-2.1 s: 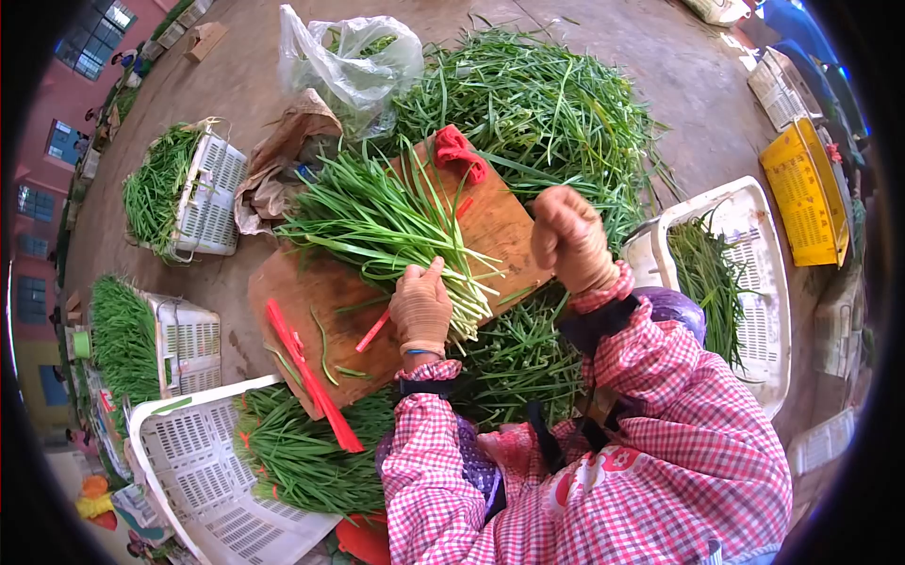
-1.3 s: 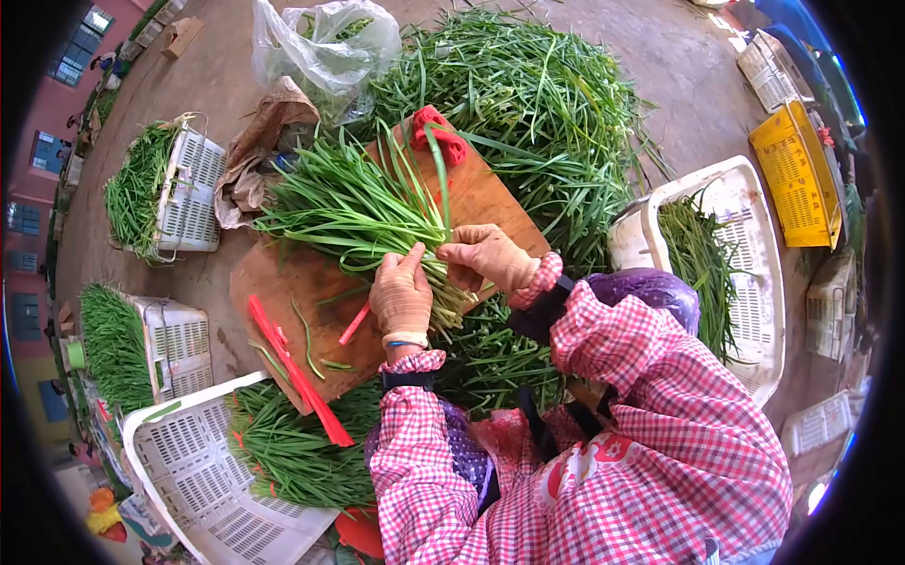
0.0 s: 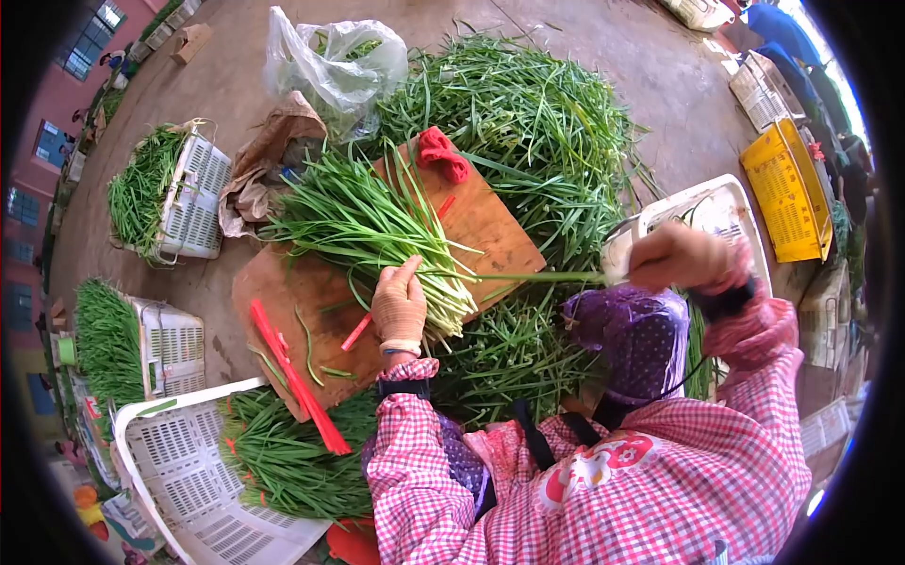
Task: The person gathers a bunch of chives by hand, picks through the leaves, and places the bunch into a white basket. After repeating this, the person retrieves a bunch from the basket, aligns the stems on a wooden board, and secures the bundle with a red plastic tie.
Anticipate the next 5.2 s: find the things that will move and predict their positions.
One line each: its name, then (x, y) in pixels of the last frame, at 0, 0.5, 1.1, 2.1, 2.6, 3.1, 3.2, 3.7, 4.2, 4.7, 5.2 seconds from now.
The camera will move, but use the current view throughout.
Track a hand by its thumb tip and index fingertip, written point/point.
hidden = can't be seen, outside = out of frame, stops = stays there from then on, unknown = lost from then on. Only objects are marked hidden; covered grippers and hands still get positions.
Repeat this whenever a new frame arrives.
bunch of trimmed chives with pale stems: (373, 226) (354, 225) (334, 220) (356, 220) (359, 219) (365, 226) (365, 226) (364, 237) (358, 242) (372, 250) (373, 248)
single chive leaf: hidden hidden hidden (508, 186) (592, 77) hidden hidden hidden hidden hidden hidden
left hand: (412, 276)/(415, 260) (416, 280)/(419, 268) (416, 284)/(415, 272) (429, 262)/(414, 237) (426, 270)/(407, 234) (399, 271)/(373, 242) (369, 293)/(348, 270) (392, 300)/(398, 311) (391, 294)/(400, 298) (391, 297)/(388, 303) (388, 292)/(394, 296)
right hand: (638, 282)/(638, 284) (662, 108)/(656, 75) (381, 258)/(396, 245) (492, 210)/(487, 212) (649, 32)/(634, 32) (586, 78)/(577, 63) (536, 156)/(524, 130) (456, 264)/(462, 264) (399, 343)/(415, 329) (472, 259)/(479, 261) (438, 298)/(449, 294)

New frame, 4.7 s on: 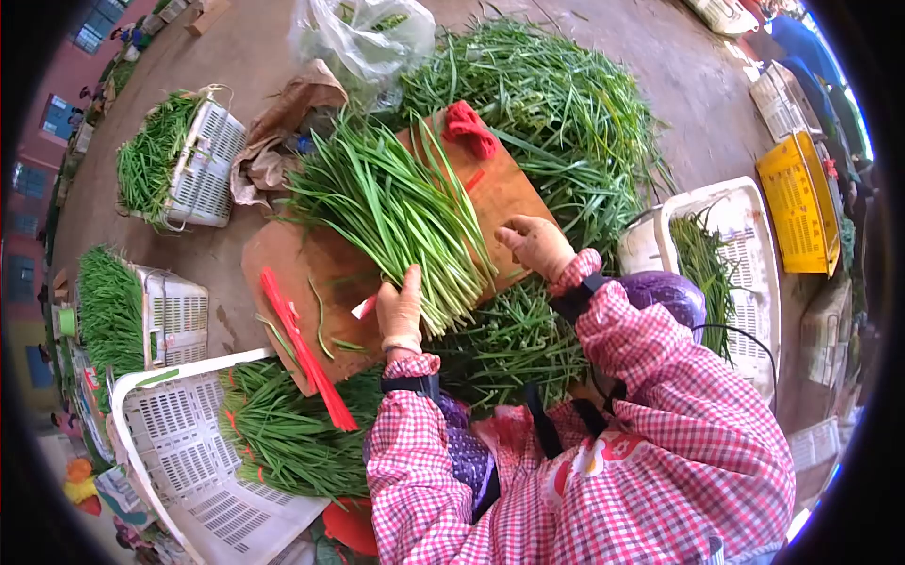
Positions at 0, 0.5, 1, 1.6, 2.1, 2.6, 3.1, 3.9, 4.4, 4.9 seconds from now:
red plastic tie strip: (365, 307) (365, 307) (365, 307) (365, 307) (371, 290) (368, 286) (372, 291) (363, 294) stops
left hand: (414, 268)/(408, 275) (411, 263)/(416, 267) (398, 275)/(403, 273) (364, 315)/(379, 313) (358, 290)/(367, 286) (349, 282)/(364, 294) (344, 291)/(330, 287) (765, 263)/(756, 302) (753, 269)/(755, 282) (733, 260)/(736, 270)
right hand: (500, 233)/(505, 237) (464, 271)/(473, 268) (479, 391)/(470, 385) (491, 210)/(488, 202) (473, 178)/(470, 186) (492, 203)/(487, 211) (507, 252)/(497, 229) (753, 361)/(749, 361) (729, 296)/(726, 291) (738, 310)/(739, 307)

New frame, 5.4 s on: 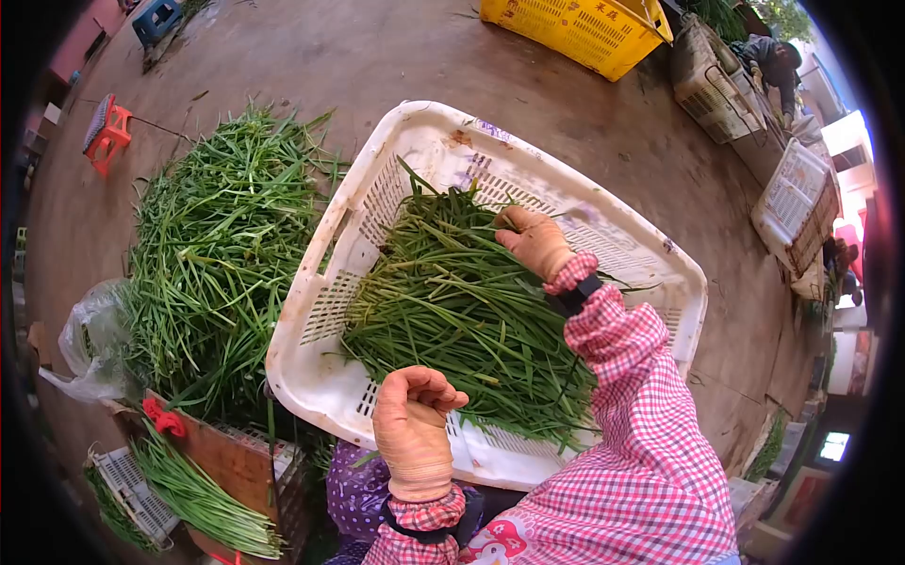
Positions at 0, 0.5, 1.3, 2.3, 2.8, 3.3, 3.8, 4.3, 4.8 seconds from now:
bunch of long untrimmed chives: (534, 250) (523, 238) (510, 278) (492, 255) (518, 277) (528, 253) (520, 235) (506, 235) (502, 250)
left hand: (390, 376)/(423, 375) (399, 375)/(437, 373) (402, 376)/(436, 375) (402, 379)/(438, 378) (403, 384)/(442, 381) (402, 388)/(440, 388) (411, 388)/(448, 387) stops
right hand: (500, 225)/(499, 214) (493, 235)/(488, 227) (440, 287)/(450, 268) (413, 269)/(409, 258) (486, 220)/(483, 211) (475, 225)/(475, 218) (448, 219)/(455, 210) (422, 234)/(439, 217) (455, 224)/(450, 207)

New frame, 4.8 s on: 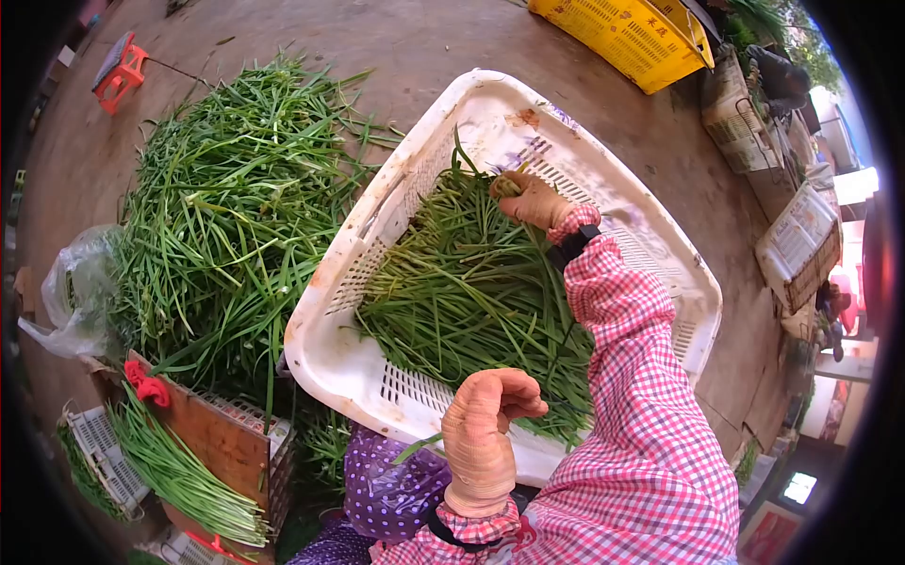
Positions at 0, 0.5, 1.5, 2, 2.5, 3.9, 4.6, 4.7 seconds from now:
bunch of long untrimmed chives: (544, 240) (548, 259) (702, 310) (547, 314) (560, 306) (649, 418) (664, 374) (650, 378)
left hand: (481, 379)/(519, 381) (481, 379)/(518, 380) (417, 381)/(444, 376) (432, 391)/(459, 389) (442, 384)/(476, 381) (582, 428)/(601, 397) (519, 381)/(529, 377) (522, 386)/(533, 380)
right hand: (502, 205)/(496, 188) (481, 275)/(475, 256) (758, 267)/(755, 262) (462, 273)/(465, 259) (470, 281)/(468, 266) (718, 468)/(707, 464) (660, 319)/(654, 311) (638, 315)/(630, 306)

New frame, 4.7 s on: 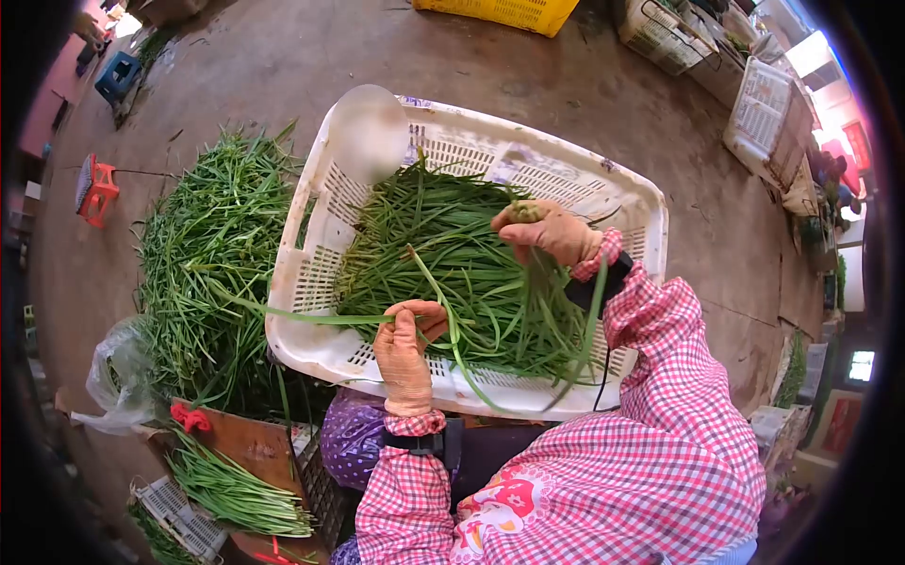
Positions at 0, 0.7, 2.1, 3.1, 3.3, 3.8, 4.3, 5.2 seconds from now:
bunch of long untrimmed chives: (549, 282) (572, 299) (490, 241) (402, 255) (396, 284) (400, 272) (406, 256) (438, 298)
left hand: (401, 309)/(421, 307) (408, 314)/(420, 308) (436, 314)/(445, 301) (474, 362)/(469, 358) (476, 366)/(469, 365) (470, 370)/(458, 371) (468, 355)/(466, 353) (340, 315)/(358, 297)
right hand: (505, 230)/(500, 225) (600, 220)/(590, 223) (444, 215)/(443, 211) (343, 271)/(349, 257) (346, 307)/(341, 281) (361, 281)/(346, 255) (365, 283)/(356, 255) (403, 320)/(376, 295)

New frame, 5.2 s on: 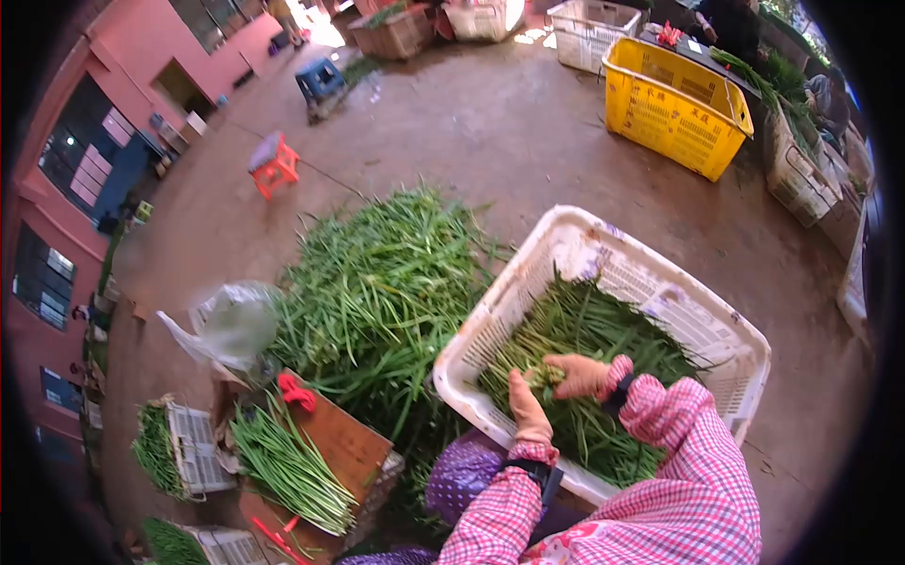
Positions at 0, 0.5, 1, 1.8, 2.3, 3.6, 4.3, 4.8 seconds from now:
bunch of long untrimmed chives: (587, 388) (581, 398) (583, 386) (620, 395) (708, 372) (694, 451) (664, 465) (592, 436)
left hand: (511, 374)/(523, 367) (526, 373)/(507, 370) (544, 370)/(554, 364) (552, 403)/(548, 406) (558, 397)/(555, 397) (641, 444)/(638, 497) (616, 451)/(663, 444) (551, 420)/(596, 393)
right hand: (554, 396)/(540, 371) (538, 410)/(531, 385) (556, 396)/(561, 378) (619, 382)/(624, 360) (792, 326)/(793, 291) (696, 419)/(711, 401) outside outside

